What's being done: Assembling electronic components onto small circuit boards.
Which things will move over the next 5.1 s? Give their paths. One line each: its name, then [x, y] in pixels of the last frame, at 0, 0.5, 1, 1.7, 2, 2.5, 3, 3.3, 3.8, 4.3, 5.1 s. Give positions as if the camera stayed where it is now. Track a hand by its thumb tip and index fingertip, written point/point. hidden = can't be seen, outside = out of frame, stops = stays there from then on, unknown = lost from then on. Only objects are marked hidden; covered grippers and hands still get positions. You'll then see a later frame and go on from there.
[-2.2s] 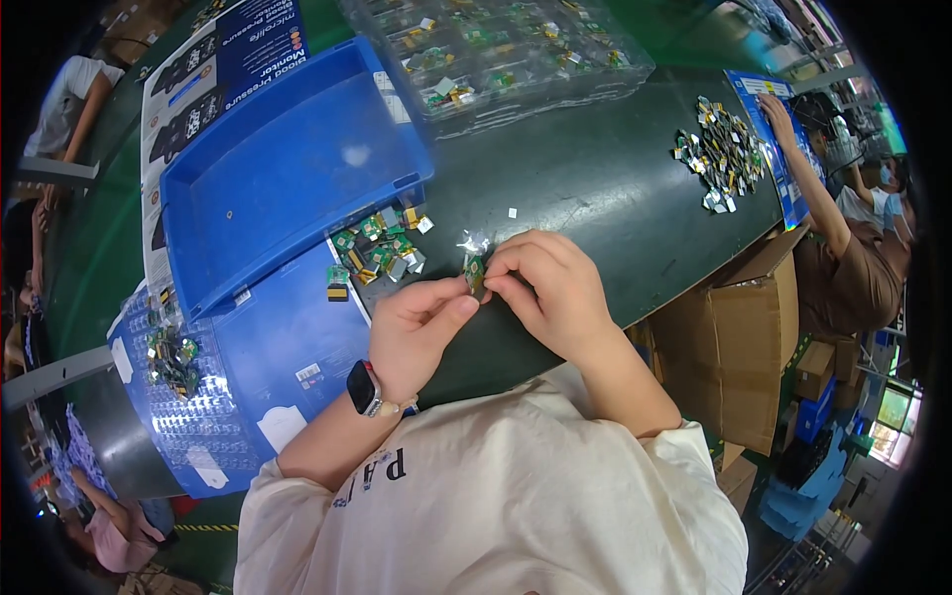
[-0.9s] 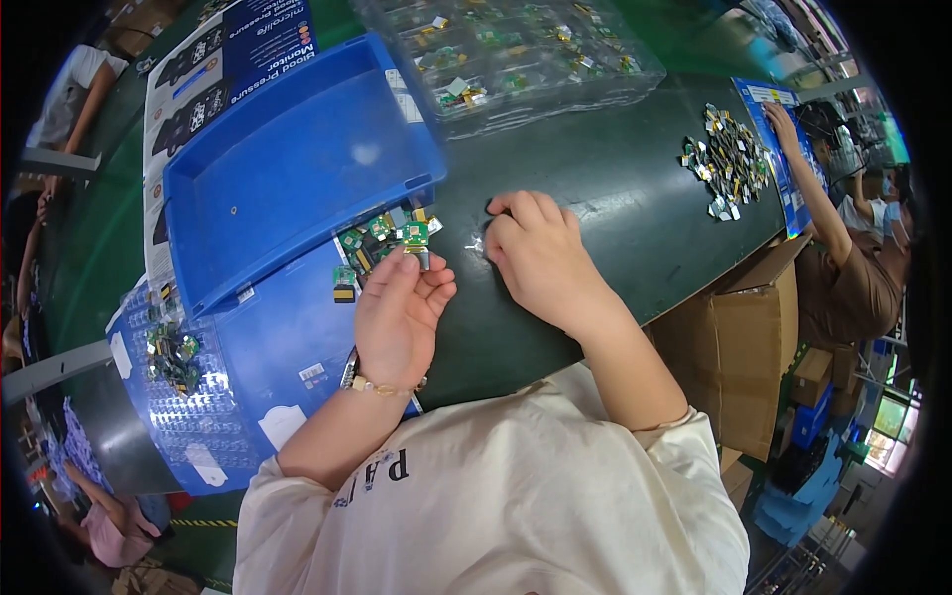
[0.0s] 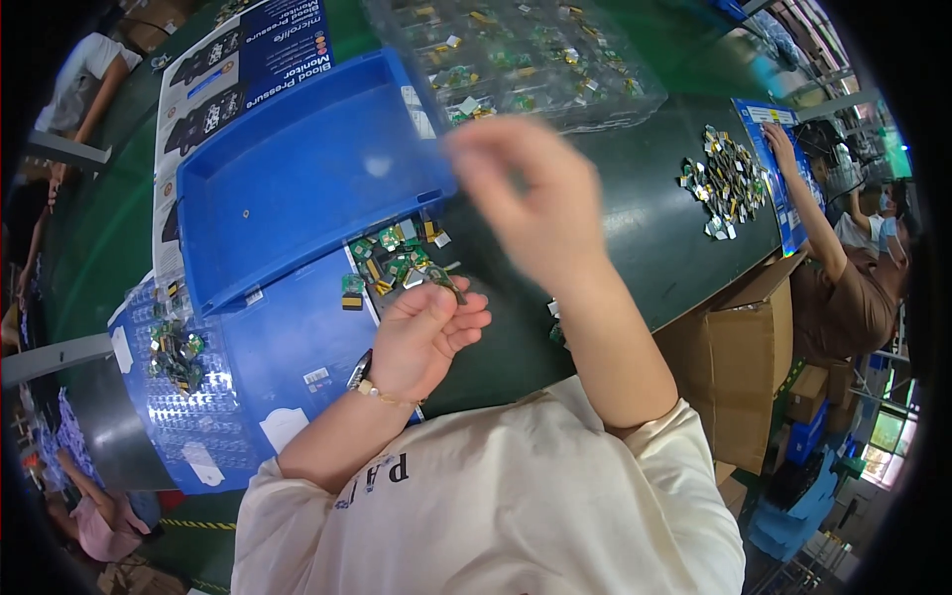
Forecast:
small green circuit board with ribbon and display: hidden [568, 281] [570, 282] [490, 305] [481, 295] [479, 287] [518, 313] [507, 304] [505, 323] [509, 318] [522, 353]
clear protective film piece: [443, 144] [269, 192] stops
left hand: [436, 292]/[456, 283] [415, 291]/[420, 292] [442, 287]/[467, 306] [481, 310]/[503, 297] [480, 307]/[489, 272] [473, 298]/[480, 268] [503, 343]/[526, 317] [502, 334]/[507, 290] [476, 320]/[497, 309] [482, 323]/[494, 299] [498, 353]/[512, 345]
right hand: [468, 166]/[469, 133] [597, 284]/[596, 264] [591, 291]/[596, 277] [507, 311]/[509, 305] [523, 322]/[495, 305] [406, 225]/[383, 167] [533, 311]/[506, 304] [535, 312]/[524, 296] [524, 322]/[515, 308] [522, 325]/[529, 316] [526, 362]/[536, 348]

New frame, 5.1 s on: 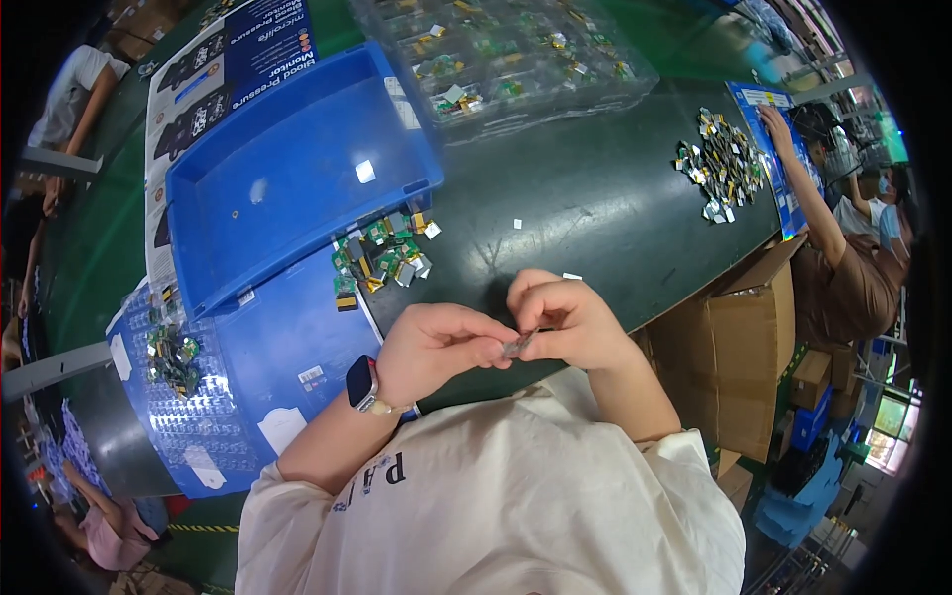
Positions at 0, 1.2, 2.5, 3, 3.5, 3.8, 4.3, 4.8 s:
small green circuit board with ribbon and display: [518, 345] [495, 294] [489, 293] [485, 286] [457, 266] [463, 269] [474, 273] [451, 262]
left hand: [493, 346]/[507, 337] [462, 294]/[482, 288] [459, 287]/[479, 282] [468, 302]/[475, 293] [439, 285]/[453, 279] [449, 289]/[458, 278] [458, 293]/[462, 283] [439, 285]/[459, 269]
right hand: [521, 354]/[531, 339] [492, 303]/[504, 302] [489, 301]/[507, 296] [485, 300]/[500, 288] [490, 287]/[497, 274] [492, 284]/[499, 272] [493, 284]/[499, 277] [484, 292]/[478, 268]

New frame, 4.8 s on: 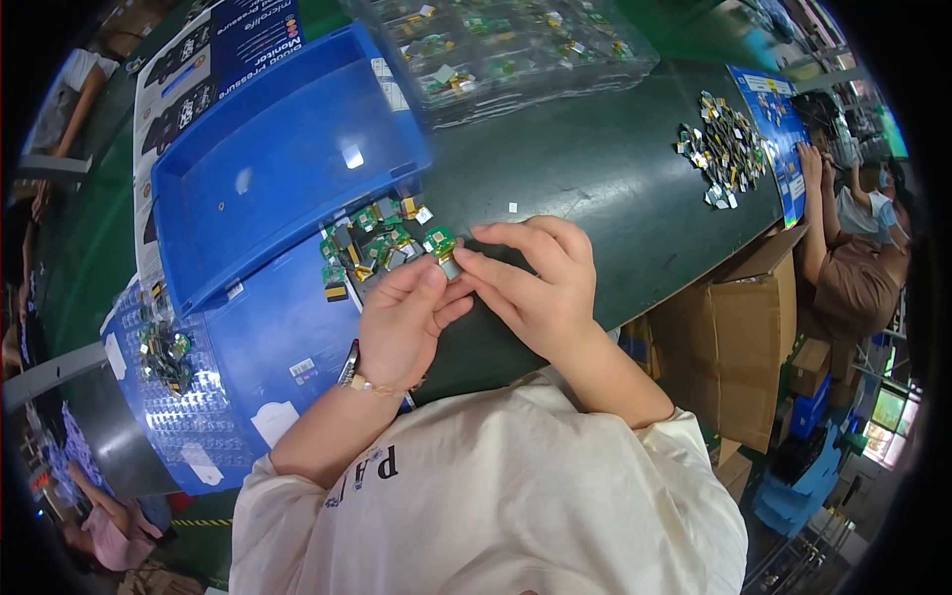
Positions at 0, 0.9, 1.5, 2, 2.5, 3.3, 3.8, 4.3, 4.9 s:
small green circuit board with ribbon and display: [442, 248] [442, 259] [445, 261] [456, 262] [400, 237] [402, 238] [404, 237] hidden hidden
left hand: [430, 273]/[451, 256] [440, 280]/[453, 253] [444, 279]/[449, 250] [451, 282]/[460, 255] [378, 247]/[412, 227] [387, 249]/[418, 233] [393, 249]/[421, 232] [382, 246]/[403, 241] [418, 241]/[459, 248]
right hand: [477, 280]/[470, 255] [481, 275]/[474, 256] [484, 288]/[474, 262] [481, 291]/[488, 279] [494, 236]/[499, 230] [492, 214]/[509, 200] [501, 216]/[496, 205] [421, 126]/[420, 135] [390, 207]/[366, 174]

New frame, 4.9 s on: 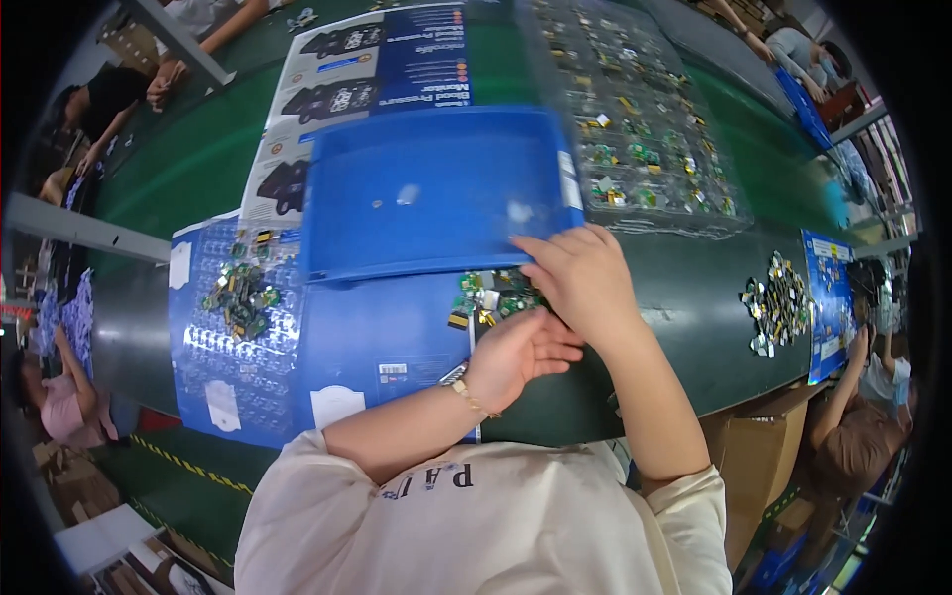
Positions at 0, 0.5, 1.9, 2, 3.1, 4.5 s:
blue plastic bin: [439, 193] [442, 196] [423, 198] [419, 200] [424, 204] [444, 182]
printed blood pressure monitor cardboard sheet: [375, 110] [375, 110] [349, 119] [343, 120] [327, 129] [327, 129]
left hand: [536, 310]/[565, 327] [559, 379]/[533, 407] [255, 166]/[237, 161] [245, 176]/[226, 174] [178, 285]/[162, 274] [436, 265]/[451, 236]
right hand: [527, 274]/[520, 240] [535, 282]/[536, 237] [540, 295]/[532, 263] [541, 299]/[533, 266] [668, 366]/[669, 348] [628, 409]/[647, 362]

